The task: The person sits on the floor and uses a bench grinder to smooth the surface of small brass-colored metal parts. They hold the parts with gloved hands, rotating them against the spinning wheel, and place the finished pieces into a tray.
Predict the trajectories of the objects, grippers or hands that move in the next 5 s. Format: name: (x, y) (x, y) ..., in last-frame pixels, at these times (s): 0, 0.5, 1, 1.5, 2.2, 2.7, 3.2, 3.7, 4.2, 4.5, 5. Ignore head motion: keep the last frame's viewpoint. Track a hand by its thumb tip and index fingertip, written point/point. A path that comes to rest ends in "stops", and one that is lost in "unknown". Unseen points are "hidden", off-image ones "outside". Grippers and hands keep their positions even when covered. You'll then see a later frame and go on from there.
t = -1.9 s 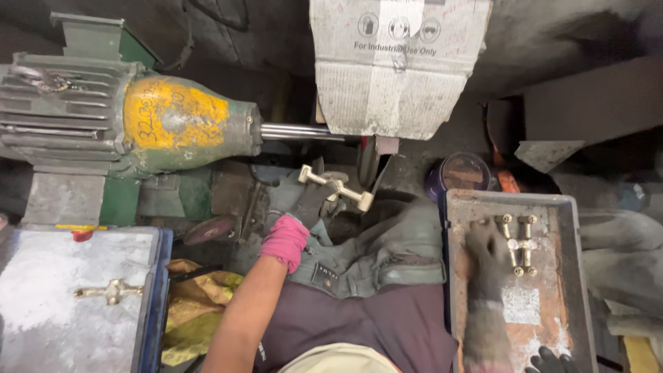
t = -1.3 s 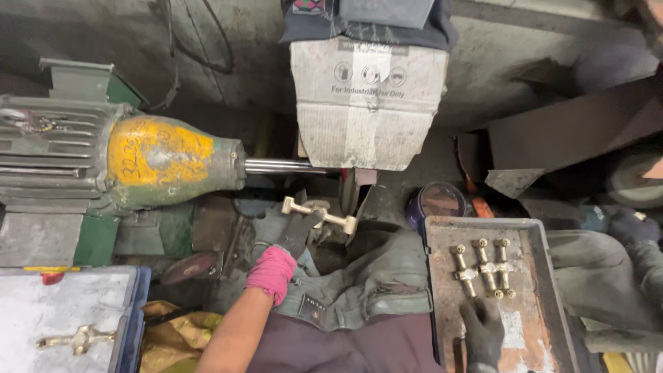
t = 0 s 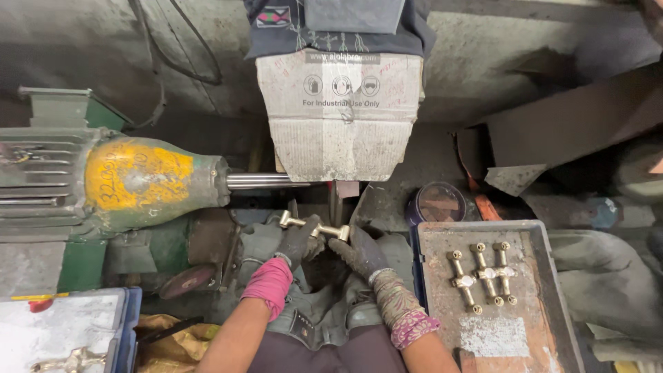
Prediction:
left hand: (315, 216)/(320, 237) (314, 231)/(320, 221) (318, 214)/(320, 220) (320, 221)/(319, 228) (305, 243)/(311, 221) (300, 213)/(308, 227) (316, 221)/(319, 218) (310, 215)/(310, 227) (312, 224)/(312, 219) (309, 214)/(311, 233) (311, 214)/(312, 230)
right hand: (332, 244)/(342, 235) (329, 240)/(340, 239) (328, 240)/(339, 233) (330, 241)/(340, 237) (325, 241)/(334, 242) (316, 239)/(321, 245) (328, 242)/(340, 236) (323, 243)/(336, 239) (326, 244)/(339, 240) (323, 242)/(336, 237) (322, 241)/(334, 239)

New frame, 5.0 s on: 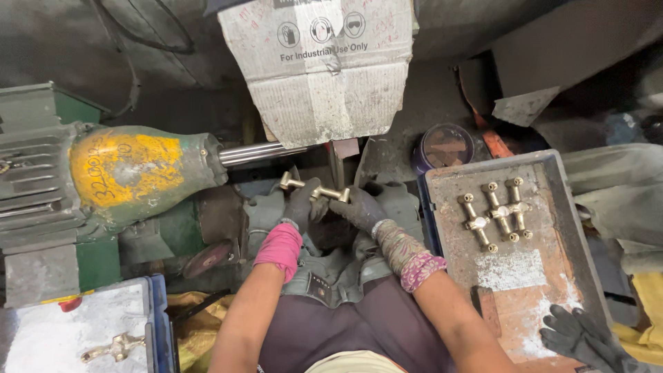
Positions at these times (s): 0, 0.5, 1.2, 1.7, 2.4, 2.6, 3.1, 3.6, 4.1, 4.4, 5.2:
brass cross-shaped faucet part: (315, 189) (323, 199) (317, 191) (317, 194) (316, 196) (315, 196) (310, 190) (318, 185) (315, 189) (314, 188) (346, 218)
left hand: (316, 180)/(320, 195) (332, 221)/(315, 179) (318, 181)/(321, 195) (314, 178)/(323, 186) (311, 200)/(318, 181) (313, 184)/(312, 199) (309, 176)/(319, 184) (324, 188)/(323, 188) (319, 178)/(320, 193) (317, 175)/(320, 189) (345, 246)/(333, 209)
right hand: (331, 205)/(342, 201) (352, 187)/(346, 191) (332, 205)/(339, 200) (329, 207)/(335, 202) (329, 204)/(336, 209) (328, 201)/(337, 205) (326, 205)/(332, 205) (335, 202)/(344, 195) (329, 207)/(342, 205) (327, 204)/(339, 203) (339, 234)/(340, 210)

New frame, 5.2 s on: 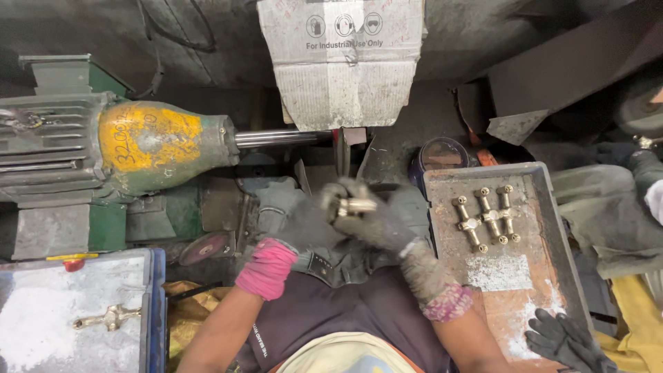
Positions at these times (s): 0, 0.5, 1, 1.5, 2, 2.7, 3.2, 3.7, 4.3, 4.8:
brass cross-shaped faucet part: (350, 205) (366, 185) (368, 180) (368, 187) (369, 179) (368, 181) (370, 183) (368, 183) (374, 183) (366, 184)
left hand: (348, 231)/(338, 196) (325, 170)/(335, 166) (337, 171)/(340, 173) (336, 187)/(338, 190) (322, 164)/(337, 186) (326, 170)/(327, 177) (346, 195)/(329, 178) (332, 178)/(351, 193) (324, 160)/(343, 197) (318, 168)/(331, 167)
right hand: (343, 219)/(344, 199) (367, 183)/(361, 173) (368, 168)/(360, 169) (364, 168)/(360, 171) (367, 172)/(359, 167) (361, 186)/(361, 171) (365, 184)/(365, 176) (365, 169)/(358, 170) (371, 173)/(364, 173) (360, 187)/(358, 173)

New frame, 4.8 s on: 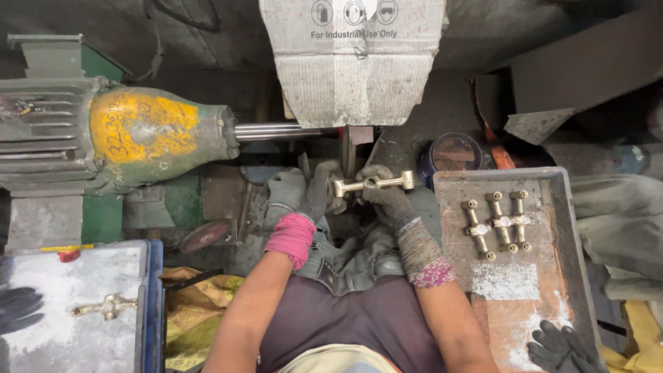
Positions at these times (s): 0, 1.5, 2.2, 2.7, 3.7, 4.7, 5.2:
left hand: (323, 164)/(337, 163) (343, 178)/(340, 161) (339, 174)/(340, 173) (348, 188)/(339, 164) (337, 165)/(340, 164) (341, 178)/(348, 184) (337, 174)/(357, 189)
right hand: (366, 188)/(365, 173) (373, 178)/(368, 168) (373, 169)/(365, 170) (378, 162)/(368, 165) (380, 163)/(369, 168) (378, 167)/(370, 173) (385, 168)/(379, 176)

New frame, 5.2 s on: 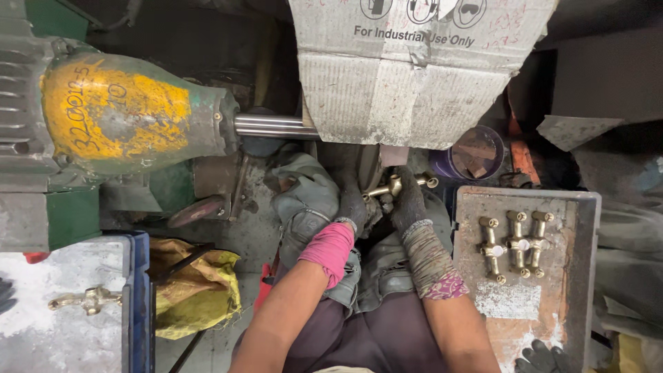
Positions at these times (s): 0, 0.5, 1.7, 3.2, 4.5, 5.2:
brass cross-shaped faucet part: (397, 185) (398, 185) (394, 186) (400, 323) (315, 272) (68, 337)
left hand: (349, 167)/(368, 185) (350, 163)/(373, 189) (347, 168)/(360, 184) (339, 240)/(375, 231) (313, 268)/(326, 254) (111, 328)/(85, 304)
right hand: (404, 169)/(396, 176) (404, 163)/(397, 170) (399, 167)/(389, 170) (398, 321)/(393, 288) (339, 350)/(350, 297) (402, 232)/(400, 201)

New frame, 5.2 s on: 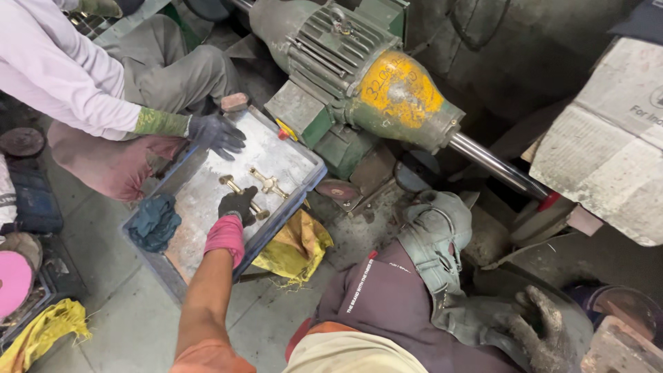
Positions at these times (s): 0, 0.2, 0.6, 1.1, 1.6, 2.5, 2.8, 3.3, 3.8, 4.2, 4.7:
brass cross-shaped faucet part: (243, 197) (250, 202) (257, 197) (264, 198) stops
grey jeans used as a cover cloth: (445, 275) (445, 275) (445, 275) (445, 275) (465, 298) (443, 297) (443, 312) (459, 311) (472, 319) stops
left hand: (256, 215)/(257, 189) (264, 190)/(254, 203) (269, 194)/(244, 192) (347, 206)/(351, 194) (395, 221)/(396, 216) (311, 217)/(324, 212) (297, 251)/(305, 249) (452, 302)/(457, 298) (462, 323)/(482, 325) (489, 258)/(495, 245) (482, 272)/(488, 265)
right hand: (515, 324)/(529, 296) (516, 322)/(531, 295) (507, 322)/(522, 293) (558, 346)/(596, 339) outside/(570, 372) outside outside outside (518, 370)/(537, 346) (477, 305)/(485, 286) (467, 304)/(481, 289)

